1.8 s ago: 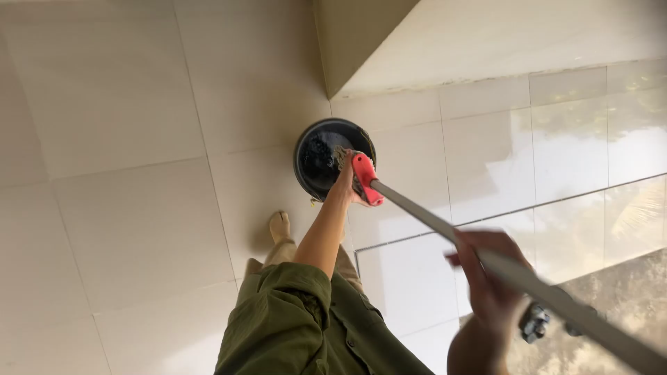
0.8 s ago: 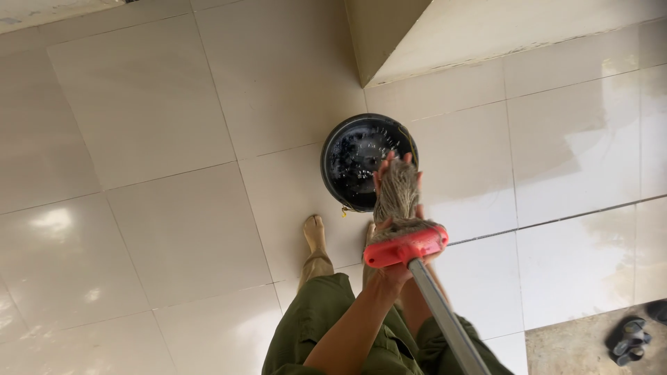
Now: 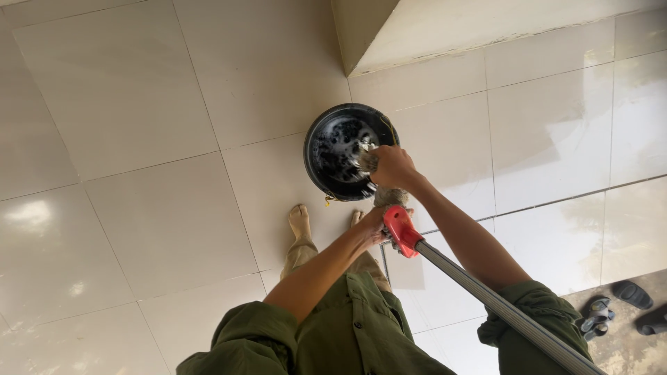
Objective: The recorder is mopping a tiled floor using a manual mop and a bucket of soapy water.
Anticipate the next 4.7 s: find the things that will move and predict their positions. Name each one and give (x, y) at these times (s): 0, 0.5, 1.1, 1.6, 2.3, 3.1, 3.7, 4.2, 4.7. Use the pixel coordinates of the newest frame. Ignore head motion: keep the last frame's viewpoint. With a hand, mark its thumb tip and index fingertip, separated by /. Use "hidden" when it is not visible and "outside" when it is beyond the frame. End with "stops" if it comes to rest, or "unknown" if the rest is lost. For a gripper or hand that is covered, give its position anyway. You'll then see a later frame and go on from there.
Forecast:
string mop with red clamp and metal handle: (403, 231) (392, 223) (398, 303) (418, 287) (422, 222) (309, 175) (207, 59) (199, 33) (102, 95)
left hand: (406, 205)/(411, 203) (396, 187)/(408, 196) (388, 254)/(412, 241) (434, 259)/(431, 248) (425, 201)/(420, 184) (296, 171)/(291, 159) (279, 120)/(277, 109) (276, 115)/(277, 103) (88, 211)/(8, 164)
right hand: (372, 173)/(371, 155) (403, 132)/(396, 111) (405, 231)/(379, 197) (401, 227)/(400, 214) (412, 189)/(442, 145) (326, 174)/(326, 180) (293, 116)/(297, 119) (283, 181)/(289, 143) (146, 111)/(141, 108)

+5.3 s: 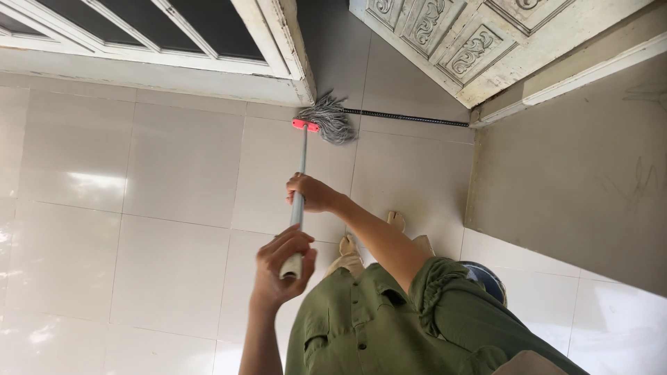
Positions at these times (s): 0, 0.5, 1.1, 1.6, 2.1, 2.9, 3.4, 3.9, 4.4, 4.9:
string mop with red clamp and metal handle: (305, 139) (451, 166) (419, 140) (376, 129) (514, 155) (379, 37) (352, 46) (301, 134) (314, 151) (315, 151)
white carved wooden door: (474, 40) (474, 40) (474, 40) (474, 40) (474, 40) outside outside (478, 8) (462, 20) (444, 77)
left hand: (313, 251)/(306, 260) (449, 243)/(451, 235) (377, 190)/(368, 200) (314, 225)/(315, 234) (506, 190)/(494, 196) outside outside (293, 41)/(295, 67) (306, 66)/(303, 93) (255, 200)/(248, 198)
right hand: (288, 200)/(294, 198) (408, 200)/(415, 198) (354, 178)/(362, 176) (318, 191)/(320, 189) (459, 173)/(467, 178) outside outside outside outside (276, 185)/(283, 158)

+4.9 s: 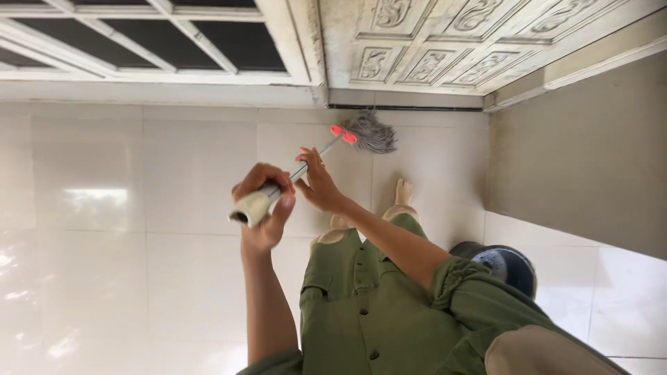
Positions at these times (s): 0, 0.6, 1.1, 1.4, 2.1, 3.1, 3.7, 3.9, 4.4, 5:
string mop with red clamp and metal handle: (336, 142) (408, 147) (508, 165) (443, 161) (456, 233) (295, 209) (487, 246) (498, 241) (348, 182) (413, 175)
left hand: (297, 187)/(288, 187) (390, 237)/(385, 239) (517, 275)/(504, 274) (412, 264)/(405, 274) (398, 320)/(389, 321) (325, 327)/(324, 334) (454, 322)/(449, 312) (463, 323)/(454, 326) (290, 325)/(282, 339) (371, 274)/(369, 282)
right hand: (294, 180)/(299, 153) (360, 184)/(368, 184) (453, 198)/(461, 197) (379, 199)/(386, 202) (377, 256)/(381, 251) (271, 261)/(274, 258) (424, 270)/(424, 267) (435, 263)/(439, 264) (290, 241)/(289, 238) (354, 232)/(354, 230)

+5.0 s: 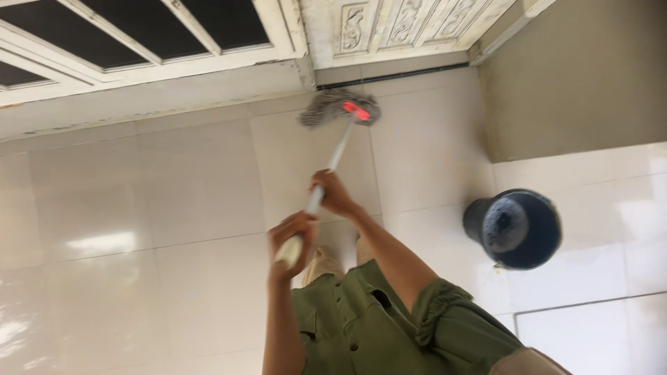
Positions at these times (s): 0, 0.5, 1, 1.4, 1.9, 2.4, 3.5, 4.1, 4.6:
string mop with red clamp and metal handle: (351, 124) (449, 135) (233, 198) (279, 176) (446, 177) (232, 206) (423, 136) (219, 127) (386, 70)
left hand: (310, 225)/(309, 232) (465, 236)/(451, 239) (262, 286)/(250, 295) (219, 325)/(222, 332) (403, 275)/(394, 278) (284, 276)/(273, 286) (368, 215)/(367, 220) (191, 257)/(201, 258) (343, 173)/(344, 174)
right hand: (315, 192)/(314, 191) (426, 186)/(436, 193) (237, 247)/(246, 245) (249, 252)/(251, 257) (404, 225)/(413, 227) (251, 242)/(264, 240) (378, 186)/(375, 179) (217, 213)/(220, 207) (354, 137)/(356, 137)

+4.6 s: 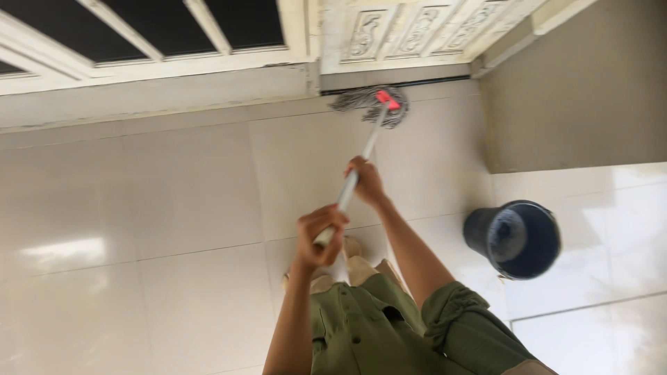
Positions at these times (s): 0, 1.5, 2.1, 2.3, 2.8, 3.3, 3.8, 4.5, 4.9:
string mop with red clamp and metal handle: (382, 112) (297, 190) (448, 181) (388, 182) (205, 208) (402, 227) (442, 195) (185, 242) (376, 204)
left hand: (336, 231)/(337, 232) (180, 312)/(191, 310) (413, 271)/(404, 276) (350, 276)/(345, 283) outside (350, 303)/(342, 302) (409, 287)/(397, 289) (218, 367)/outside (345, 303)/(328, 315)
right hand: (347, 173)/(349, 173) (257, 246)/(259, 242) (411, 222)/(413, 218) (356, 221)/(358, 219) (199, 287)/(207, 278) (362, 249)/(362, 245) (399, 228)/(407, 231) (212, 290)/(220, 287) (342, 241)/(342, 235)

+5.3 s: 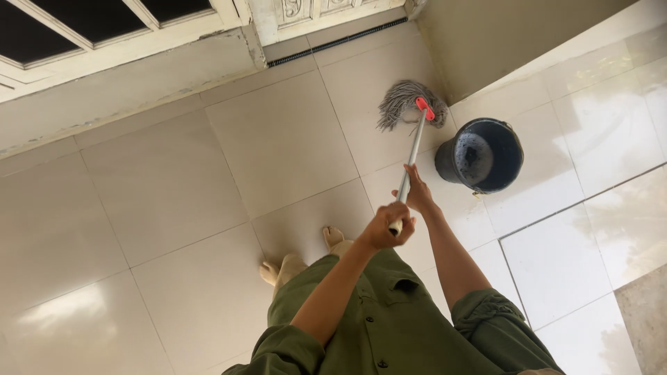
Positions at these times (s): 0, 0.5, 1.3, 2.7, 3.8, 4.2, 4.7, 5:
string mop with red clamp and metal handle: (422, 120) (291, 133) (237, 126) (117, 247) (342, 191) (88, 351) (179, 302) (343, 225)
left hand: (415, 223)/(403, 228) (262, 221)/(256, 236) (145, 261)/(156, 265) (171, 373)/outside (316, 308)/(306, 312) outside outside (307, 312)/(305, 317)
right hand: (392, 190)/(404, 164) (278, 192)/(280, 168) (219, 202)/(209, 194) (162, 304)/(171, 300) (322, 247)/(331, 245) outside (179, 350)/(179, 355) (324, 252)/(329, 255)

